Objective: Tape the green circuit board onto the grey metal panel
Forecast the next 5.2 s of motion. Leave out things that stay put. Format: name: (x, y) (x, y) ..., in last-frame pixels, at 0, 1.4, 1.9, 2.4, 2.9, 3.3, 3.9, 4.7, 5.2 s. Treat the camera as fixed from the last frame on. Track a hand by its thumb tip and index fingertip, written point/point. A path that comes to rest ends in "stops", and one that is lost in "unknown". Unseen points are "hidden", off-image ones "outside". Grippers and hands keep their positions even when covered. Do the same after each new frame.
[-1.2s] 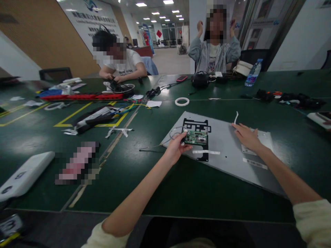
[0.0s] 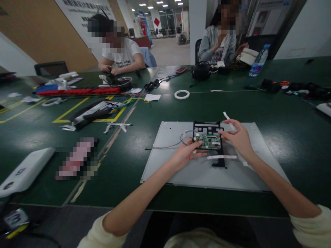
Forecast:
white tape strip: (228, 119) (227, 118) (227, 117) (229, 118) (225, 119) (212, 127) stops
white tape strip: (185, 136) hidden hidden hidden (191, 156) (194, 158) (186, 140) (187, 146) (186, 146)
left hand: (203, 143)/(202, 141) (201, 148)/(205, 138) (202, 151)/(205, 141) (201, 149)/(205, 139) (189, 150)/(195, 145) (195, 164)/(198, 159) (185, 134)/(188, 137) (186, 140)/(184, 137) (185, 142)/(186, 131)
right hand: (221, 131)/(224, 123) (222, 136)/(222, 124) (222, 137)/(221, 124) (224, 134)/(223, 124) (227, 135)/(221, 126) (219, 146)/(209, 137) stops

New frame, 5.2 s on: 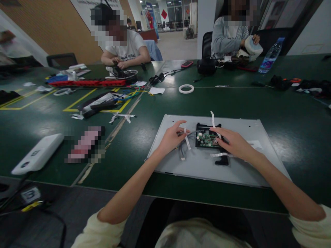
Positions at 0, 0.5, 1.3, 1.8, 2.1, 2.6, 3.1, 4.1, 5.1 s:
white tape strip: (213, 121) (213, 121) (232, 110) (219, 122) (217, 126) (219, 128) (222, 131) (223, 133) (221, 129)
left hand: (186, 135)/(188, 123) (187, 136)/(187, 132) (192, 150)/(189, 128) (207, 122)/(209, 109) (212, 126)/(216, 119) (217, 130)/(219, 126) (217, 131)/(219, 126) (213, 131)/(216, 123) (217, 159)/(219, 154)
right hand: (218, 140)/(210, 129) (218, 140)/(210, 130) (237, 123)/(231, 117) (230, 126)/(224, 124) (224, 129)/(220, 127) (225, 131)/(221, 130) (228, 135)/(227, 132) (238, 141)/(236, 139) (230, 153)/(228, 153)

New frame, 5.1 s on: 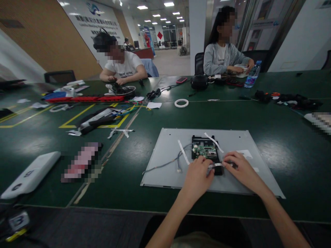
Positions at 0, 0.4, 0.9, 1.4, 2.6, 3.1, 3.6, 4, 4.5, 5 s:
left hand: (212, 170)/(214, 165) (216, 171)/(216, 164) (214, 167)/(214, 166) (209, 165)/(213, 161) (213, 166)/(212, 166) (208, 165)/(207, 166) (204, 165)/(206, 164) (217, 171)/(221, 167) (217, 180)/(219, 167) (217, 182)/(218, 167)
right hand: (224, 163)/(223, 163) (224, 164)/(222, 164) (222, 164)/(223, 164) (228, 162)/(226, 163) (227, 165)/(228, 165) (231, 163)/(231, 160) (232, 163)/(231, 159) (233, 162)/(231, 158) (228, 184)/(223, 166) (228, 185)/(223, 167)

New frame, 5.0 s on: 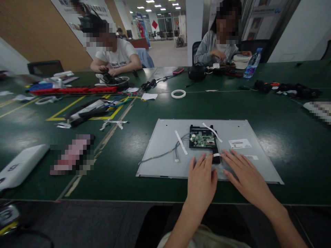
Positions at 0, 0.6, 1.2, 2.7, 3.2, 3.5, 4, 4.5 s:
grey metal panel: (205, 147) (207, 152) (236, 148) (289, 125) stops
green circuit board on black bracket: (202, 140) (202, 140) (202, 140) (202, 140) (238, 131) (285, 120) stops
white tape strip: (217, 155) (283, 130) stops
left hand: (214, 170)/(215, 156) (214, 175)/(215, 157) (204, 175)/(203, 161) (206, 176)/(208, 162) (206, 176)/(208, 163) (206, 176)/(209, 165) (207, 175)/(212, 168) (207, 174)/(213, 170)
right hand: (225, 173)/(221, 156) (233, 181)/(226, 156) (244, 172)/(247, 148) unknown

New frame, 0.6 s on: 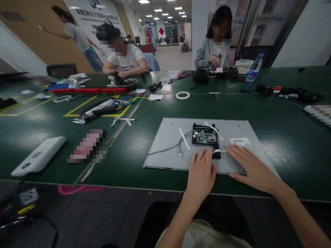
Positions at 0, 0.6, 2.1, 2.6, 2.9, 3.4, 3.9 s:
grey metal panel: (208, 145) (234, 140) (268, 110) stops
green circuit board on black bracket: (205, 136) (205, 136) (205, 136) (237, 126) (276, 114) stops
left hand: (214, 166)/(215, 150) (204, 165)/(204, 152) (206, 166)/(208, 155) (207, 166)/(209, 155) (206, 166)/(209, 157) (207, 166)/(212, 160) (207, 165)/(213, 161)
right hand: (232, 174)/(226, 151) (242, 166)/(246, 145) unknown

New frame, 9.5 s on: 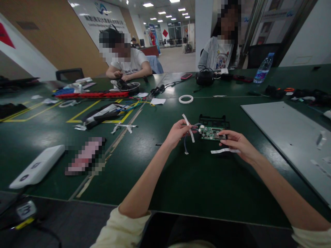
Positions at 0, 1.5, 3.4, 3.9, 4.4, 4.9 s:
grey metal panel: (292, 138) (292, 138) (292, 138) (292, 138) (286, 138) (263, 142)
green circuit board on black bracket: (213, 132) (207, 133) (200, 132) (200, 131) (200, 131) (203, 133)
white tape strip: (320, 138) (320, 138) hidden hidden (324, 125) (264, 113)
white tape strip: (189, 128) (184, 128) (178, 126) (179, 126) (179, 126) (181, 128)
white tape strip: (225, 151) (215, 151) (207, 148) (208, 148) (209, 147) (212, 150)
left hand: (193, 126)/(191, 125) (205, 133)/(209, 133) (198, 132)/(200, 131) unknown

